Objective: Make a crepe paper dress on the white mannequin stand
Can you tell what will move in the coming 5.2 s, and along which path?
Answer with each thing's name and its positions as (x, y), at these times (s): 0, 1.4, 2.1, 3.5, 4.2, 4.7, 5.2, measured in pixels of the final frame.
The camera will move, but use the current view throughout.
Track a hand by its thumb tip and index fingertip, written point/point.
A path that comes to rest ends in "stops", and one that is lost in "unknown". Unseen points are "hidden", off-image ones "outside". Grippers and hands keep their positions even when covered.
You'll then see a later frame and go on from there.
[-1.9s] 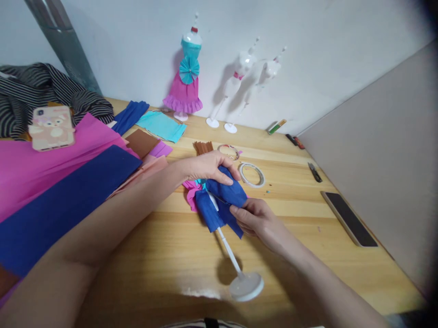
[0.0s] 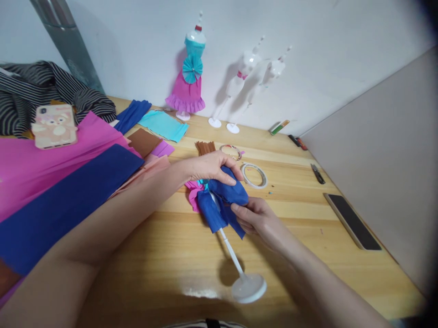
small dark blue crepe paper piece: (230, 190) (232, 189) (232, 188) (234, 182) (233, 182) (233, 180) (255, 178)
blue-handled thread snips: (224, 200) (222, 196) (222, 195) (225, 194) (225, 193) (234, 208) (277, 169)
left hand: (234, 187)/(242, 182) (235, 186)/(243, 183) (236, 184)/(242, 180) (239, 175)/(244, 172) (241, 175)/(244, 171) (242, 170)/(244, 167) (256, 172)/(259, 168)
right hand: (230, 204)/(240, 216) (221, 201)/(220, 204) (224, 200)/(219, 200) (224, 200)/(216, 191) (223, 199)/(216, 191) (230, 218)/(229, 216) (260, 176)/(265, 174)

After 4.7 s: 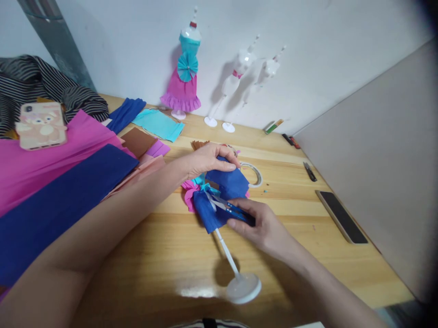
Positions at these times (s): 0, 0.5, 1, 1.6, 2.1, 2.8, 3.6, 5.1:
white mannequin stand with blue crepe paper skirt: (214, 223) (217, 224) (217, 224) (219, 226) (211, 226) (203, 227) (205, 227) (205, 229)
small dark blue crepe paper piece: (229, 180) (248, 177) (243, 178) (244, 173) stops
blue-handled thread snips: (231, 209) (272, 169) (257, 175) (238, 193) (228, 202) (228, 205) (220, 195) (220, 195)
left hand: (238, 170)/(240, 168) (252, 172)/(255, 168) (255, 154)/(262, 152) (204, 203)/(209, 211) (195, 215)/(202, 207) (189, 210)/(200, 205) (197, 217)/(204, 207) (196, 218)/(204, 209)
right hand: (226, 219)/(226, 217) (255, 176)/(260, 174) (252, 182)/(250, 174) (229, 199)/(230, 207) (219, 207)/(212, 210) (213, 215)/(210, 207) (210, 200)/(216, 209) (213, 200)/(217, 210)

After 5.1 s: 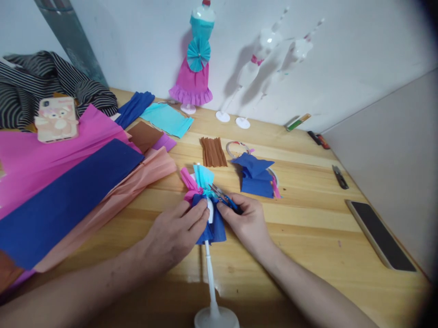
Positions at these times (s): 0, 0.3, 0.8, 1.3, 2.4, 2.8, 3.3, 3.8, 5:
blue-handled thread snips: (225, 199) (225, 194) (220, 199) (215, 206) (234, 196) (231, 199) stops
left hand: (198, 222)/(208, 211) (198, 222)/(207, 212) (199, 223)/(208, 211) (200, 222)/(206, 214) (196, 216)/(196, 225) (195, 215)/(196, 225) (196, 216)/(198, 223) (188, 218)/(201, 220) (199, 227)/(209, 225)
right hand: (217, 204)/(221, 214) (214, 199)/(220, 211) (210, 205)/(206, 208) (209, 211)/(199, 203) (236, 200)/(239, 204) (230, 210)/(214, 206) (221, 215)/(208, 198) (211, 243)/(211, 205) (227, 217)/(229, 233)

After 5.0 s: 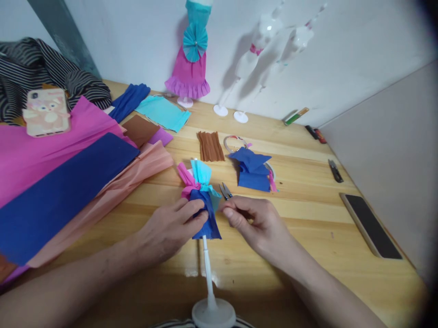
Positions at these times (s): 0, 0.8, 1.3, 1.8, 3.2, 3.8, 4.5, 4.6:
small dark blue crepe paper piece: (252, 169) (252, 169) (252, 169) (252, 169) (252, 169) (245, 169) (228, 201) (230, 208)
left hand: (195, 221)/(205, 218) (196, 226)/(204, 222) (194, 227)/(204, 227) (195, 230)/(205, 232) (195, 218)/(206, 221) stops
right hand: (223, 210)/(225, 225) (213, 210)/(203, 199) (213, 211)/(200, 199) (214, 207)/(200, 199) (243, 184)/(234, 179) (257, 172)/(249, 170) (235, 219)/(229, 226) (244, 244)/(242, 254)

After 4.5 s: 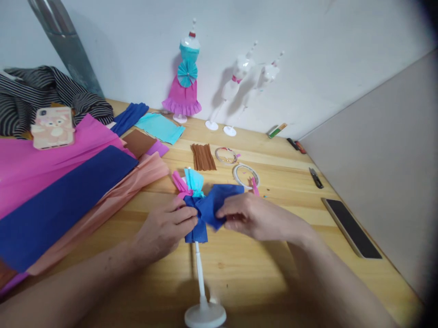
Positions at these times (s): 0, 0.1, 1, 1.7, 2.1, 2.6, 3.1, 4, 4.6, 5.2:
white mannequin stand with blue crepe paper skirt: (196, 234) (197, 234) (198, 233) (196, 234) (195, 234) (197, 235) (200, 234) (198, 250) stops
small dark blue crepe paper piece: (219, 204) (221, 211) (221, 211) (221, 166) (178, 152) stops
white tape roll: (246, 177) (246, 177) (246, 177) (246, 177) (246, 177) (243, 174) (246, 172) (200, 222) (217, 236) (222, 223)
small pink crepe paper scrap: (255, 186) (255, 186) (257, 178) (233, 143) (178, 144) (173, 145) stops
left hand: (189, 220)/(198, 224) (190, 220)/(198, 225) (189, 220)/(198, 225) (189, 221)/(199, 224) (191, 223)/(197, 225) (187, 220)/(199, 224) (187, 226)/(200, 227) (177, 197)/(179, 199) (203, 239)/(210, 239) (188, 242)/(187, 224)
right hand: (226, 221)/(220, 228) (234, 244)/(233, 254) (258, 186)/(257, 189) (233, 147)/(222, 146) (185, 138)/(171, 133) (241, 179)/(238, 181) (251, 184)/(243, 175) (221, 233)/(214, 232) (215, 239)/(212, 217) (213, 235)/(205, 216)

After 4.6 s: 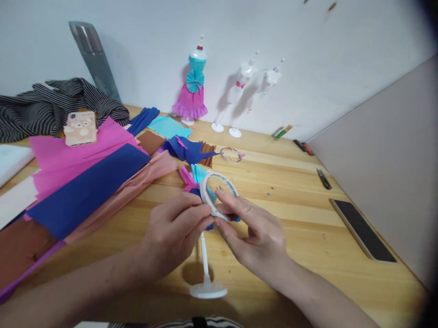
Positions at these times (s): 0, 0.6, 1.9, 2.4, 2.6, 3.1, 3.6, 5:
blue-handled thread snips: (229, 201) (229, 201) (224, 196) (242, 222) (228, 231) (222, 216) (215, 220) (235, 207)
white tape roll: (219, 196) (223, 192) (205, 191) (203, 191) (204, 194) (204, 193) (204, 195) (218, 226)
left hand: (209, 215)/(215, 213) (195, 218)/(195, 204) (195, 215)/(189, 225) (193, 221)/(189, 228) (196, 228)/(191, 234) (199, 235)/(196, 243) (196, 237)/(194, 246) (201, 266)/(194, 269)
right hand: (218, 217)/(216, 191) (217, 215)/(210, 192) (232, 205)/(225, 200) (246, 229)/(238, 217) (236, 230)/(221, 231) (226, 212)/(219, 218) (219, 216)/(214, 224) (228, 215)/(217, 206)

